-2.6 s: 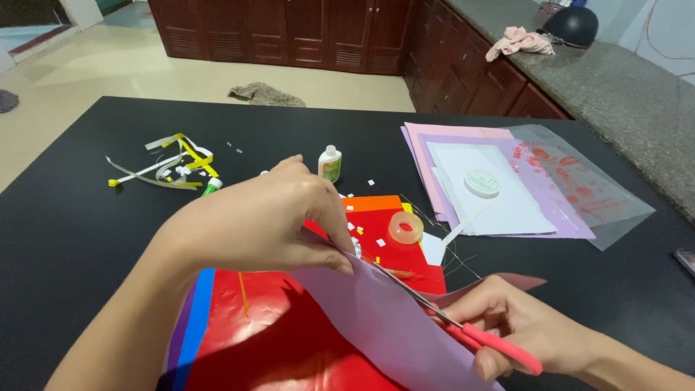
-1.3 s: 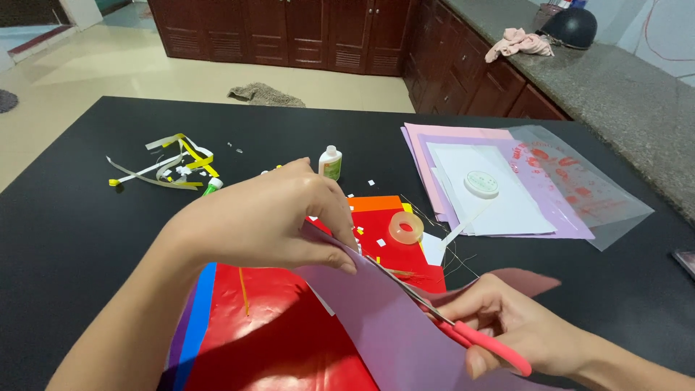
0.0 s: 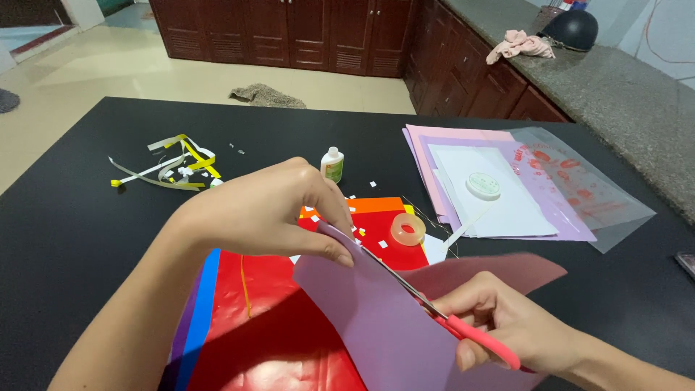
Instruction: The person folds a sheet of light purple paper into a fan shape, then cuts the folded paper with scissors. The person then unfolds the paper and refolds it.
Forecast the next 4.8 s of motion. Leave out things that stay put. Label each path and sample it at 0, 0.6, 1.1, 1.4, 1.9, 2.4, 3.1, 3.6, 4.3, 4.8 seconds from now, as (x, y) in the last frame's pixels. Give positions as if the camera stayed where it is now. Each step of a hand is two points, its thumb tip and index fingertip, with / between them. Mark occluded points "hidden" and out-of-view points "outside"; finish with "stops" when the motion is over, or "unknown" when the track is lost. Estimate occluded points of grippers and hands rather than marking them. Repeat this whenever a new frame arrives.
red-handled scissors: (443, 318) (435, 319) (434, 315) (432, 315) (427, 310) (418, 303) (456, 210) (446, 237) (446, 243) (446, 243)
light purple and pink paper sheet: (386, 320) (385, 333) (384, 331) (397, 340) (386, 337) (386, 333) (343, 194) (332, 198) (324, 202) (335, 233)
pink paper sheet: (500, 272) (501, 268) (495, 265) (515, 275) (503, 265) (481, 249) (357, 240) (346, 242) (319, 249) hidden
yellow and white paper flower bouquet: (402, 275) (402, 275) (402, 275) (402, 275) (402, 275) (402, 275) (402, 275) (402, 275) (396, 241) (426, 265)
left hand: (351, 263)/(354, 262) (363, 282)/(363, 280) (358, 272)/(362, 270) (365, 282)/(375, 281) (357, 284)/(365, 277) (358, 278)/(366, 273) (282, 168)/(282, 145) (271, 160)/(273, 140) (264, 161)/(265, 139) (354, 214)/(355, 206)
right hand: (455, 355)/(400, 345) (451, 344)/(407, 339) (449, 345)/(407, 343) (443, 339)/(444, 351) (439, 342)/(423, 350) (422, 333)/(408, 335) (462, 228)/(461, 210) (446, 251)/(441, 234) (427, 261)/(422, 250) (446, 297)/(448, 284)

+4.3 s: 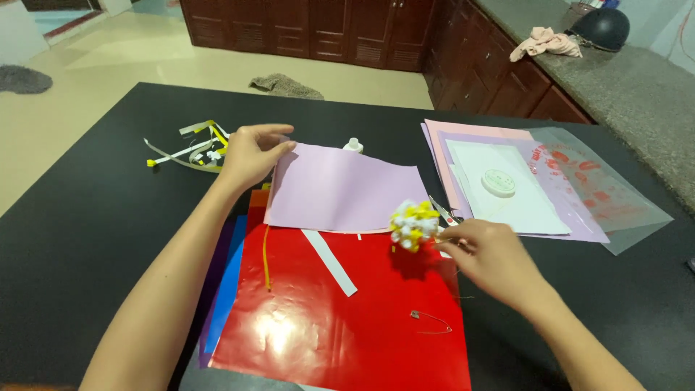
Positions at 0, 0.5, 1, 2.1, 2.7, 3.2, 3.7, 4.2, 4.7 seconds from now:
light purple and pink paper sheet: (345, 189) (356, 217) (342, 206) (379, 121) (347, 309) (286, 337) (290, 355) (290, 339) (293, 336)
pink paper sheet: (342, 230) hidden hidden (333, 202) stops
yellow and white paper flower bouquet: (415, 225) (438, 251) (435, 266) (432, 259) stops
left hand: (293, 147)/(294, 127) (375, 200)/(376, 193) (385, 239)/(393, 223) (334, 130)/(348, 102) (289, 254)/(283, 217) (282, 254)/(295, 246) (264, 289)/(281, 287) (289, 275)/(299, 273) (286, 277)/(290, 271)
right hand: (441, 247)/(437, 238) (457, 283)/(460, 272) (458, 291)/(462, 279) (469, 246)/(501, 196) (356, 221)/(352, 212) (353, 239)/(340, 223) (340, 295)/(336, 280) (347, 262)/(342, 259) (336, 280)/(333, 272)

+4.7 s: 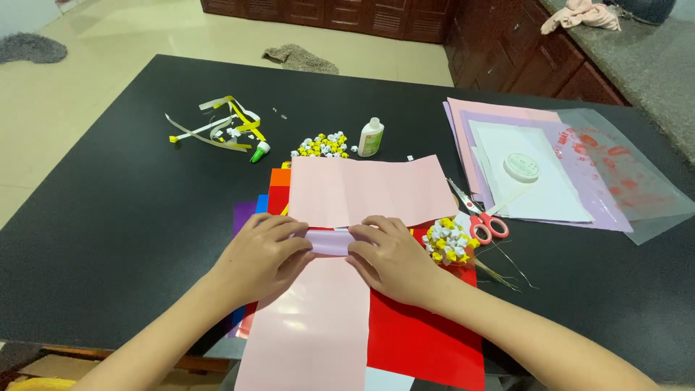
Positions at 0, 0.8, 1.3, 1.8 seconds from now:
light purple and pink paper sheet: (313, 310) (314, 308) (305, 304) (320, 232)
left hand: (307, 255)/(311, 249) (300, 238)/(309, 223) (302, 234)/(314, 215) (306, 290)/(318, 281)
right hand: (355, 259)/(352, 252) (356, 246)/(349, 228) (361, 232)/(353, 229) (391, 271)/(384, 267)

